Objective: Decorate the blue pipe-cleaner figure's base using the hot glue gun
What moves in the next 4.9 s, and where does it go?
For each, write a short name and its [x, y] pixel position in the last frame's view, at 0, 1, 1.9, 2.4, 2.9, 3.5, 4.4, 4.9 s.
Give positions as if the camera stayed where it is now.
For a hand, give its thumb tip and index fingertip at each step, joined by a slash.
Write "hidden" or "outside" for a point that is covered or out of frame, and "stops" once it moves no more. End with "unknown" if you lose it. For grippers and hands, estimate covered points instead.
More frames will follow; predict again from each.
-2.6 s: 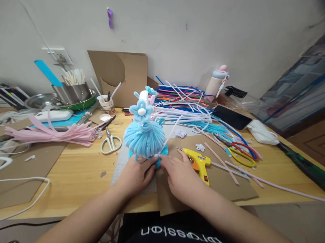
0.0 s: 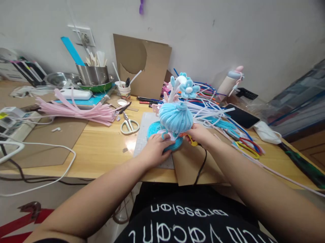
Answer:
yellow hot glue gun: [191, 140] [197, 129] [199, 133] [211, 134] [211, 148] stops
pale pipe cleaner strip: hidden hidden [194, 120] [194, 120] [194, 120] [194, 124] [176, 155] [168, 142]
left hand: [171, 151]/[176, 143] [171, 150]/[176, 142] [171, 149]/[177, 142] [171, 149]/[177, 142] [169, 149]/[176, 142] [170, 149]/[175, 142] [170, 149]/[176, 141] [162, 133]/[161, 136]
right hand: [181, 131]/[182, 136] [186, 131]/[193, 139] [191, 138]/[200, 146] [202, 135]/[200, 142] [210, 145]/[217, 155] [200, 120]/[200, 121] [183, 142]/[177, 140] [180, 139]/[174, 136]

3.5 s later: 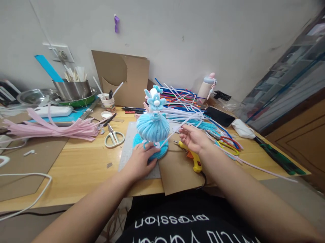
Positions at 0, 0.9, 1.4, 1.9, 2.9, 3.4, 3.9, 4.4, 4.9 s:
pale pipe cleaner strip: [175, 131] [160, 165] [152, 152] [151, 152] hidden hidden hidden hidden hidden
left hand: [155, 159]/[160, 150] [156, 158]/[161, 150] [146, 143]/[147, 146] [145, 137]/[144, 133] [136, 137]/[145, 136] [148, 138]/[150, 137] [145, 138]/[149, 135] [145, 138]/[150, 134] [140, 138]/[144, 140]
right hand: [181, 126]/[180, 127] [166, 150]/[161, 148] [163, 147]/[158, 144] [166, 165]/[158, 149] [165, 155]/[157, 145] [167, 154]/[159, 143] [167, 154]/[159, 142] [167, 154]/[159, 143] [167, 166]/[164, 147]

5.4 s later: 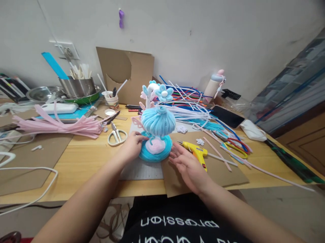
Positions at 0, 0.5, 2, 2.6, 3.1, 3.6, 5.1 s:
blue pipe-cleaner figure: [157, 126] [165, 133] [167, 129] [165, 130] [165, 127] stops
left hand: [142, 140]/[148, 140] [146, 147]/[150, 143] [148, 150]/[152, 149] [148, 150]/[151, 150] [148, 149]/[152, 149] [143, 153]/[147, 152] [149, 151]/[154, 149]
right hand: [174, 158]/[170, 141] [168, 154]/[162, 147] [165, 146]/[156, 137] [161, 150]/[152, 137] [160, 146]/[155, 140] [157, 149]/[151, 142] [165, 136]/[165, 131]

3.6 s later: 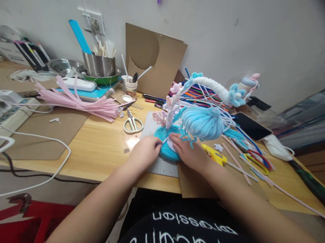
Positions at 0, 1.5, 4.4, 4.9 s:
left hand: [160, 145]/[163, 145] [166, 144]/[171, 144] stops
right hand: [176, 144]/[169, 136] [183, 133]/[184, 127] unknown

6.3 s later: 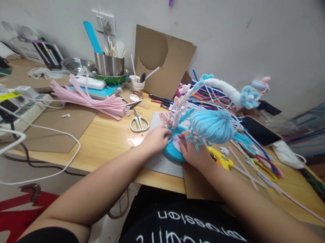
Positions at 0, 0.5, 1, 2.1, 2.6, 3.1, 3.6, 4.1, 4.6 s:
left hand: [168, 136]/[172, 136] [171, 141]/[175, 139] [174, 142]/[176, 139] [173, 142]/[176, 139] [172, 143]/[173, 141] [172, 143]/[175, 137] [172, 143]/[175, 141] [167, 143]/[175, 142] [170, 159]/[176, 142]
right hand: [180, 142]/[178, 135] [181, 141]/[179, 134] [183, 144]/[182, 140] [180, 142]/[179, 134] [181, 141]/[176, 136] [186, 141]/[179, 133] [184, 141]/[177, 136] [187, 153]/[186, 143] [205, 159]/[205, 145]

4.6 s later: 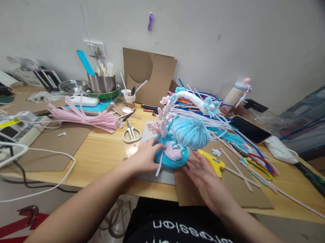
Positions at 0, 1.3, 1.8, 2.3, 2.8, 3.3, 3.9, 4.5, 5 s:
yellow hot glue gun: [214, 163] [214, 163] [213, 163] [227, 153] [261, 157] [238, 169] [210, 169] [190, 161] [183, 167]
blue pipe-cleaner figure: [179, 133] [170, 130] [173, 132] [175, 132] [174, 131] [172, 130] [173, 131] [176, 130] [176, 130]
pale pipe cleaner strip: [160, 163] [176, 167] [176, 167] [177, 170] [176, 169] [176, 171] [177, 170] [163, 159] [164, 159]
left hand: [162, 167]/[166, 149] [166, 165]/[167, 152] [166, 168]/[170, 152] [172, 159]/[170, 154] [169, 151]/[170, 150] [169, 150]/[171, 143] [170, 167]/[173, 157] [167, 157]/[169, 151] [167, 157]/[169, 151]
right hand: [191, 165]/[193, 150] [244, 167]/[245, 179] [210, 169]/[222, 181] [222, 161]/[221, 161] [251, 153]/[249, 157] [228, 168]/[226, 170] [202, 173]/[201, 180] [188, 165]/[183, 166] [183, 172]/[180, 167]

